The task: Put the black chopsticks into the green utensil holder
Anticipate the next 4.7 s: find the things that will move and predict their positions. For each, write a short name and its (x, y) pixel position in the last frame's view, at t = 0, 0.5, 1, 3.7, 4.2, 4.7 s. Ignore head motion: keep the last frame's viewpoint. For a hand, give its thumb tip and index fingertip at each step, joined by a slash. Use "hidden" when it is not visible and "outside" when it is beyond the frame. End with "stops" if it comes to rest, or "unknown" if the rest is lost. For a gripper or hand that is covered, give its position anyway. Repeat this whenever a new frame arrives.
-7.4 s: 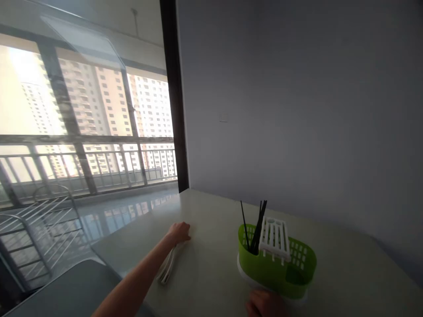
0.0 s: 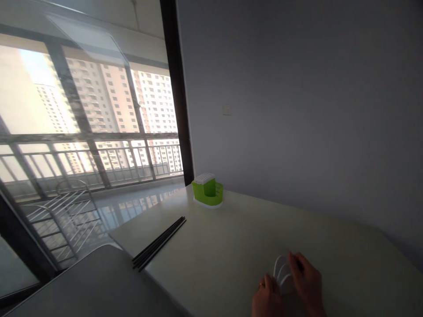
green utensil holder: (208, 192) (208, 192) (208, 192) (232, 207) (273, 228) (278, 232)
bunch of white spoons: (282, 276) (274, 288) (297, 281) stops
pair of black chopsticks: (159, 241) (159, 241) (170, 230) (264, 265) hidden hidden
left hand: (270, 290)/(273, 284) (272, 296)/(268, 281) (172, 241)/(168, 230) (244, 219)/(244, 219) (296, 247)/(297, 247) (275, 263)/(274, 261)
right hand: (290, 256)/(295, 270) (271, 269)/(276, 277) (258, 284)/(265, 294) (261, 290)/(254, 283) (263, 295)/(259, 288) (257, 291)/(258, 284)

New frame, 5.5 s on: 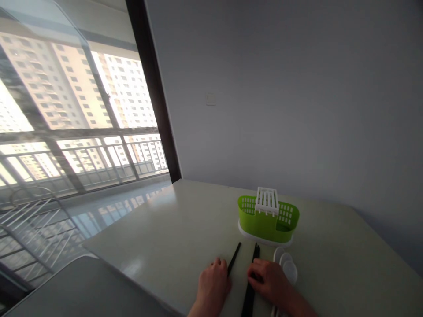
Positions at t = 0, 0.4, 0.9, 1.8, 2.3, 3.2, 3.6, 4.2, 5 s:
pair of black chopsticks: (231, 265) (221, 245) (241, 250) (237, 183) (254, 197) stops
pair of black chopsticks: (249, 289) (249, 289) (249, 289) (249, 289) (249, 289) (249, 289) (249, 289) (249, 289) (243, 280)
left hand: (223, 277)/(225, 272) (212, 255)/(215, 252) (242, 251)/(245, 249) (239, 185)/(241, 182) (252, 198)/(255, 196) (254, 193)/(253, 192) (252, 197)/(254, 197) (244, 200)/(245, 194) (241, 286)/(239, 272)
right hand: (252, 279)/(252, 282) (252, 277)/(251, 279) (245, 277)/(243, 258) (252, 267)/(247, 264) (251, 269)/(247, 269) (250, 269)/(248, 270) (250, 269)/(247, 269) (251, 271)/(250, 276) (252, 273)/(252, 279)

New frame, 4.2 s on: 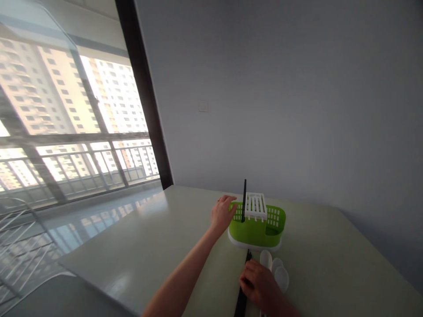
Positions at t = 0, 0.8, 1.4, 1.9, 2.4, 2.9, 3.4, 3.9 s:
pair of black chopsticks: (241, 295) (235, 291) (196, 279) (214, 249) (237, 259) (224, 233) (237, 200) (241, 202)
left hand: (235, 206)/(236, 200) (233, 297)/(230, 283) (201, 267)/(206, 269) (215, 249)/(218, 246) (239, 267)/(240, 263) (228, 236)/(230, 231) (239, 199)/(240, 199) (240, 204)/(243, 199)

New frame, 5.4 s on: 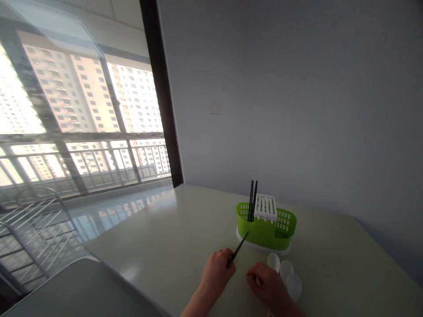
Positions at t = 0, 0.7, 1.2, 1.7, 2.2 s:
pair of black chopsticks: (231, 260) (247, 257) (243, 239) (245, 198) (250, 202)
left hand: (229, 263)/(234, 261) (247, 261)/(250, 259) (243, 240)/(243, 242) (245, 198)/(245, 199) (249, 204)/(251, 202)

